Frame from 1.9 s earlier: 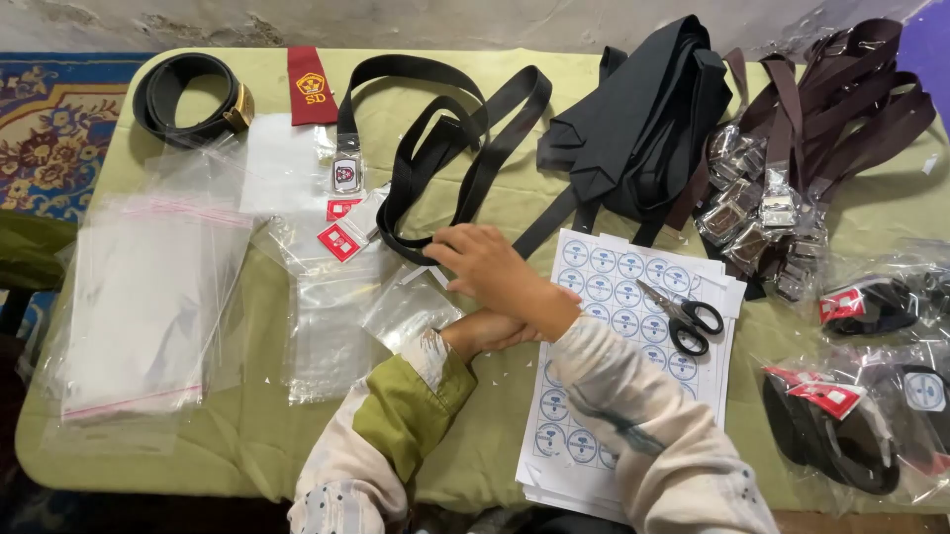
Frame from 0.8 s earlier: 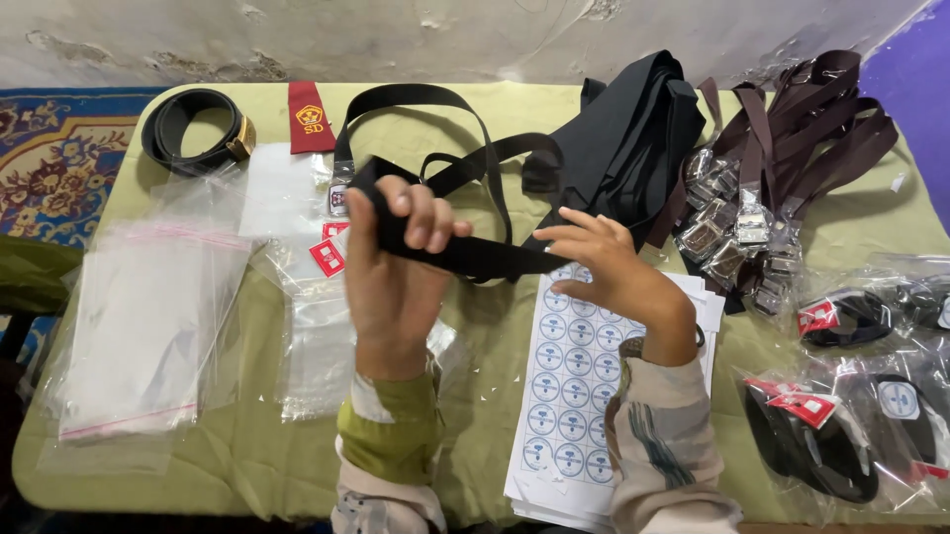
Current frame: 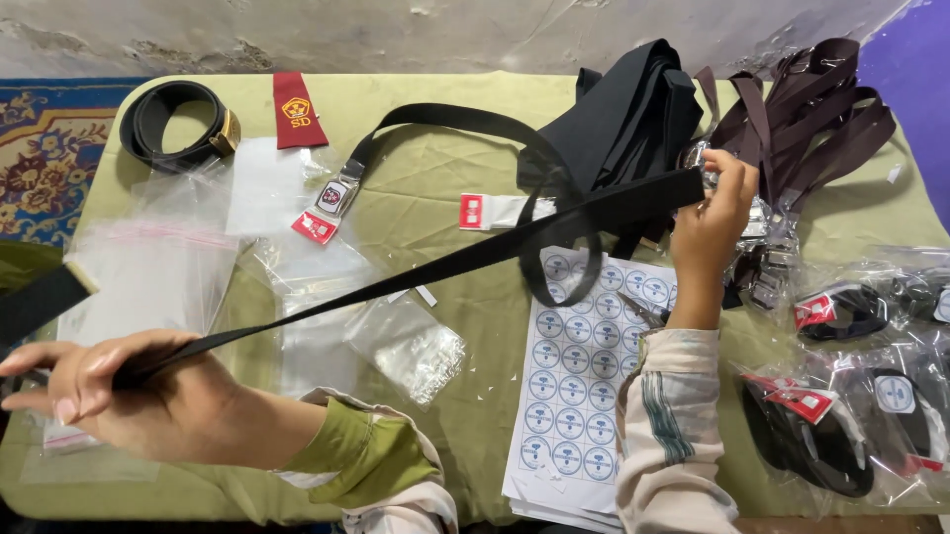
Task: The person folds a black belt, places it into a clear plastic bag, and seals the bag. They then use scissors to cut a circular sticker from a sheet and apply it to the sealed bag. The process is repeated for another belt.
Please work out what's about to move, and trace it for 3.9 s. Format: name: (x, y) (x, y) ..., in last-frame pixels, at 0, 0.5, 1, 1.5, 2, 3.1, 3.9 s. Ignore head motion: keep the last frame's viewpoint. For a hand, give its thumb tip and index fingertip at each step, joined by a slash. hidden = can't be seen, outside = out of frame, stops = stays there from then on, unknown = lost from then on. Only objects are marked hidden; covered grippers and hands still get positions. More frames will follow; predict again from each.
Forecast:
black belt with yellow-emblem buckle: (475, 255) (477, 291) (496, 298) (478, 298) (478, 296) (591, 287) (556, 295)
left hand: (70, 317)/(86, 277) (83, 306)/(90, 267) (75, 311)/(72, 286) (64, 323)/(21, 331) (271, 244)/(269, 198) (595, 293)/(590, 273) (560, 248)/(546, 257)
right hand: (691, 174)/(701, 156) (846, 205)/(860, 182) outside (862, 247)/(841, 250) (702, 229)/(708, 236) (632, 313)/(621, 302) (636, 247)/(615, 227)

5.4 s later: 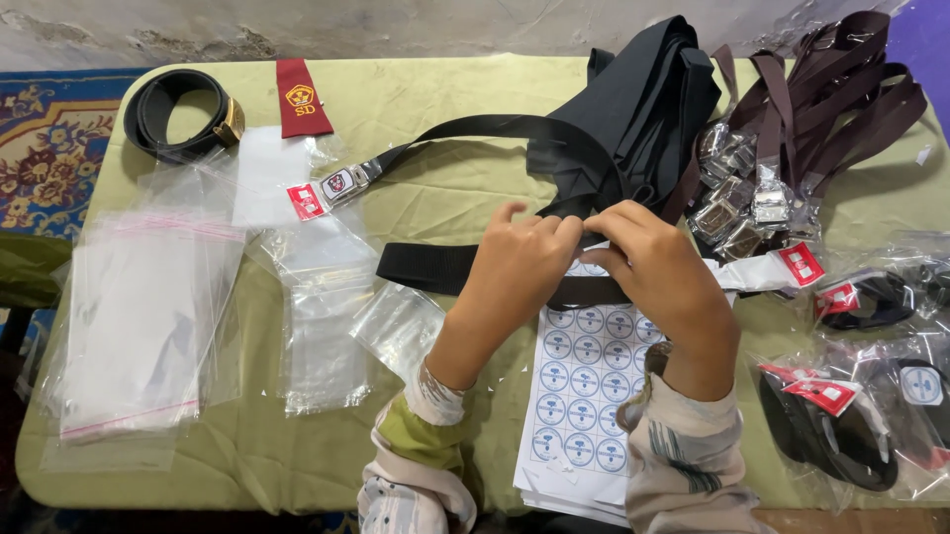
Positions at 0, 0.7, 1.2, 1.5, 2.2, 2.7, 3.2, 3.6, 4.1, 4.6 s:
black belt with yellow-emblem buckle: (572, 289) (594, 276) (590, 273) (574, 246) (534, 248) (545, 198) (488, 227) (550, 243) (562, 232) (568, 230)
left hand: (568, 244)/(565, 241) (606, 265)/(595, 241) (646, 343)/(612, 205) (600, 265)/(604, 187) (474, 225)/(523, 173) (528, 200)/(578, 204) (418, 169)/(467, 162) (528, 194)/(523, 200) (558, 251)/(544, 223) (558, 259)/(560, 200)
right hand: (591, 251)/(583, 224) (628, 236)/(617, 234) (628, 234)/(589, 245) (591, 247)/(573, 243) (572, 251)/(552, 258) (568, 219)/(541, 204) (518, 294)/(511, 254) (574, 245)/(556, 204) (573, 232)/(566, 209) (595, 216)/(593, 210)

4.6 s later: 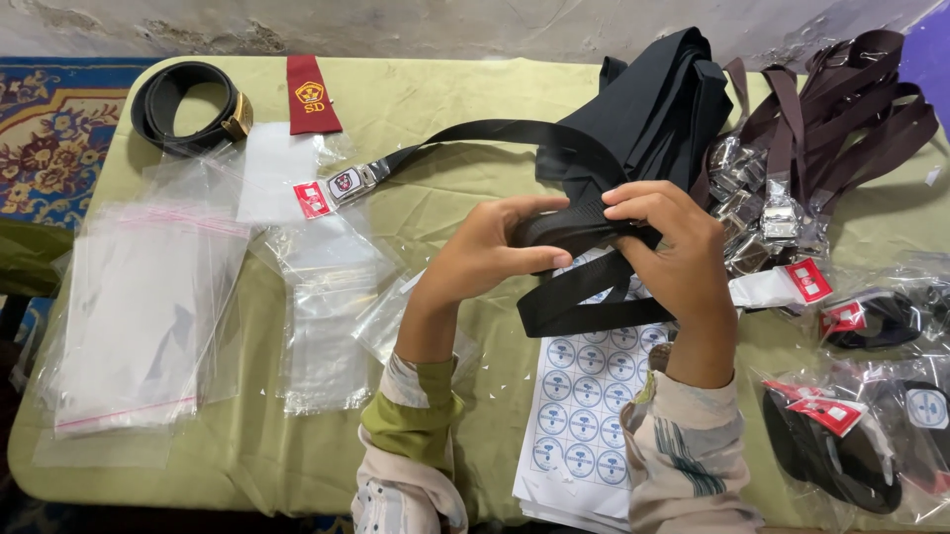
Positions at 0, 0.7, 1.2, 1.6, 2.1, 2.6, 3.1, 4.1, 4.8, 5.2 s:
black belt with yellow-emblem buckle: (579, 237) (758, 197) (776, 186) (612, 206) (535, 222) (475, 233) (471, 232) (553, 231) (590, 219) (612, 244)
left hand: (568, 266)/(571, 207) (415, 191)/(383, 179) (346, 210)/(342, 189) (491, 181)/(498, 136) (549, 188)/(531, 175) (500, 176)/(488, 176) (502, 184)/(493, 177) (553, 183)/(569, 174) (621, 260)/(616, 214) (632, 287)/(633, 246)
right hand: (606, 224)/(605, 218) (775, 178)/(807, 181) (796, 196)/(829, 182) (641, 185)/(651, 182) (541, 235)/(543, 209) (745, 311)/(739, 267) (726, 253)/(727, 258) (556, 260)/(568, 238) (575, 269)/(600, 269) (639, 230)/(637, 171)

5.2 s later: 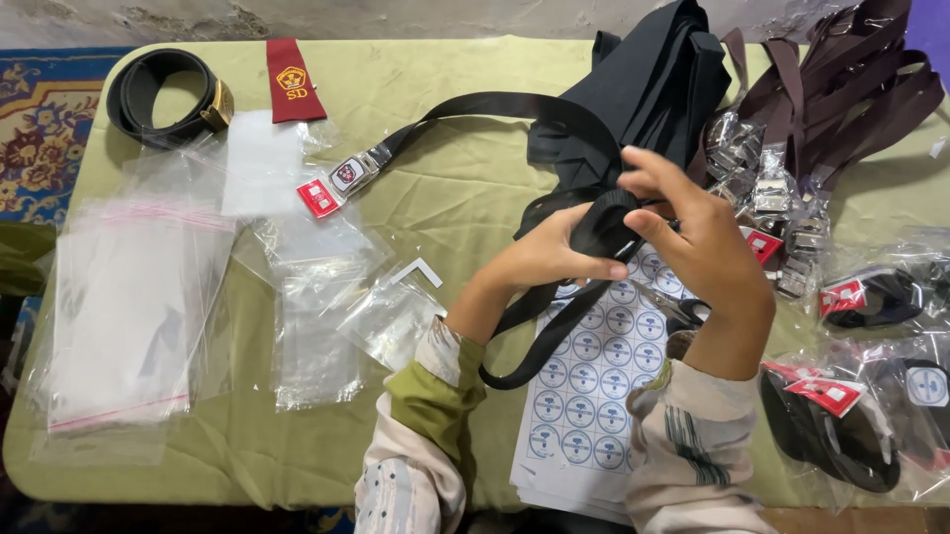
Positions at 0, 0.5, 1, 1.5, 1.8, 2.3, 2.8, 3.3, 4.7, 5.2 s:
black belt with yellow-emblem buckle: (604, 230) (618, 238) (610, 207) (592, 184) (609, 190) (583, 202) (481, 214) (466, 246) (615, 257) (591, 267)
left hand: (625, 275)/(626, 231) (601, 229)/(638, 236) (597, 239)/(595, 228) (575, 218)/(565, 178) (591, 232)/(587, 196) (599, 231)/(575, 137) (476, 153)/(458, 146) (412, 172)/(424, 174) (607, 294)/(619, 282) (591, 298)/(586, 273)
right hand: (630, 215)/(628, 153) (671, 214)/(638, 187) (656, 182)/(633, 155) (620, 160)/(622, 137) (647, 158)/(648, 142) (580, 187)/(591, 160) (498, 301)/(531, 196) (503, 317)/(478, 251) (648, 257)/(618, 218) (616, 263)/(597, 250)

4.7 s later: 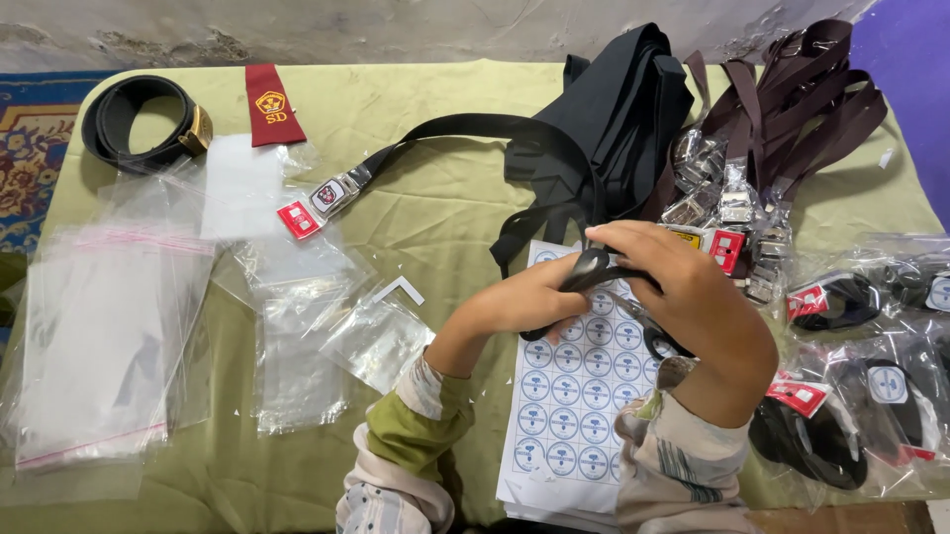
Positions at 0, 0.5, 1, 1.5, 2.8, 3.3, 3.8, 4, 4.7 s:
black belt with yellow-emblem buckle: (591, 270) (569, 280) (547, 183) (487, 228) (550, 260) (546, 203) (522, 217) (522, 217) (545, 241)
left hand: (586, 306)/(596, 294) (571, 310)/(565, 286) (452, 192)/(510, 165) (480, 186)/(484, 184) (534, 299)/(545, 295) (525, 208)/(511, 179) (528, 188)/(520, 174) (537, 197)/(524, 177) (573, 264)/(565, 224)
right hand: (622, 269)/(591, 233) (592, 276)/(574, 264) (572, 208)/(574, 182) (522, 266)/(493, 219) (580, 234)/(555, 226) (598, 211)/(582, 200) (537, 248)/(528, 233) (548, 254)/(537, 243) (591, 243)/(578, 234)

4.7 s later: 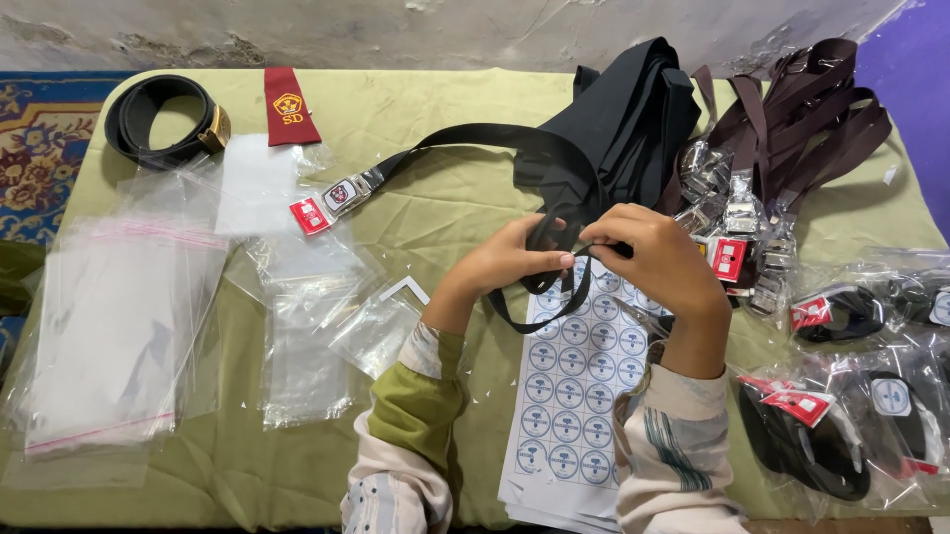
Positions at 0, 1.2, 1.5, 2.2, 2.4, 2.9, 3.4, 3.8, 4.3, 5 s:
black belt with yellow-emblem buckle: (552, 245) (532, 239) (556, 281) (560, 326) (559, 321) (545, 276) (554, 239) (558, 226) (540, 229) (544, 255)
left hand: (579, 268)/(572, 230) (529, 266)/(543, 236) (555, 317)/(555, 303) (556, 359)/(541, 349) (555, 353)/(533, 333) (525, 309)/(531, 237) (563, 264)/(552, 174) (565, 250)/(562, 225) (546, 260)/(536, 230) (549, 286)/(542, 254)
right hand: (598, 248)/(585, 239) (618, 259)/(618, 240) (617, 240)/(619, 229) (560, 298)/(546, 289) (560, 297)/(548, 290) (540, 281)/(533, 251) (559, 262)/(562, 181) (563, 261)/(583, 174) (570, 272)/(566, 192) (582, 260)/(581, 239)

